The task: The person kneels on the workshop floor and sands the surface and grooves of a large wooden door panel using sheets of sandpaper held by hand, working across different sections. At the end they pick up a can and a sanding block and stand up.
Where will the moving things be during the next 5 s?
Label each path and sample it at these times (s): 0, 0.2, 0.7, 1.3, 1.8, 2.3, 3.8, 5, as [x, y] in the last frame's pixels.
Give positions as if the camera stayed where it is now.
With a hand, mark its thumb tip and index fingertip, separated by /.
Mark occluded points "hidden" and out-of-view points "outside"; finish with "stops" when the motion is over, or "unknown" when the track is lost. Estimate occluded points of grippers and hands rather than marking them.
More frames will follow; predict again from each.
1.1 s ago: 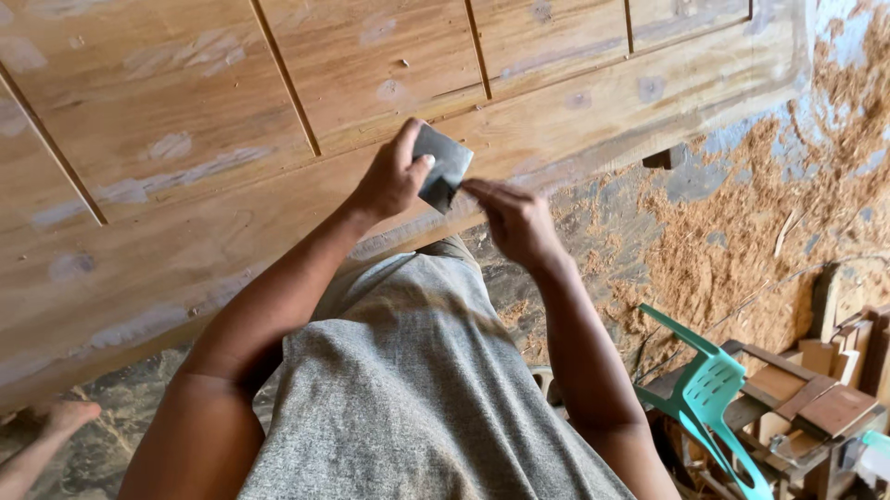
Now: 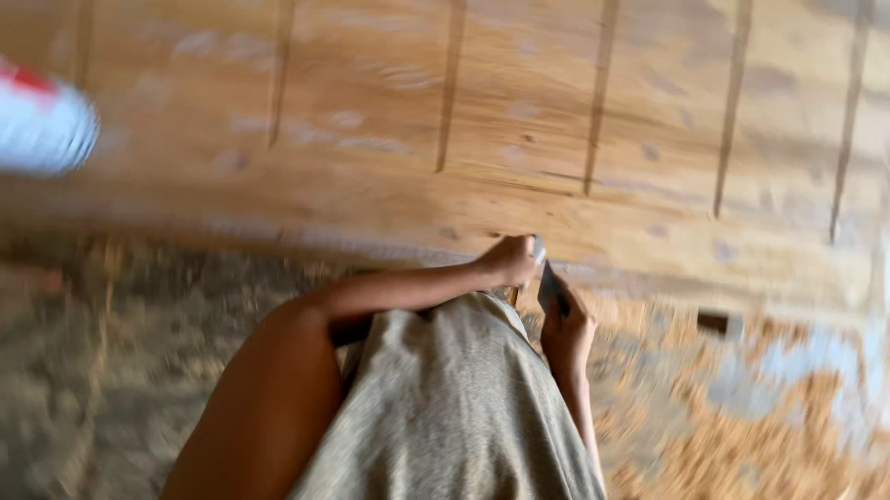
light gray metal scraper: [538, 250] [557, 271] [541, 299] [522, 331] [573, 376] [582, 396] [543, 344] [233, 96]
dark metal scraper: [552, 292] [560, 306] [611, 360] [628, 390] [597, 412] [605, 405] [597, 363] hidden
white and red can with stick and tube on top: [39, 122] [39, 122] [39, 122] [39, 122] [39, 122] [39, 122] [39, 122] outside
left hand: [542, 263]/[536, 257] [549, 289]/[549, 285] [519, 340]/[523, 331] [522, 327]/[516, 323] [569, 379]/[569, 362] [570, 397]/[562, 391] [540, 370]/[536, 335] outside
right hand: [555, 300]/[559, 281] [569, 304]/[567, 292] [621, 362]/[617, 351] [641, 391]/[639, 375] [601, 413]/[601, 398] [607, 396]/[598, 388] [595, 372]/[593, 362] [248, 98]/[237, 95]

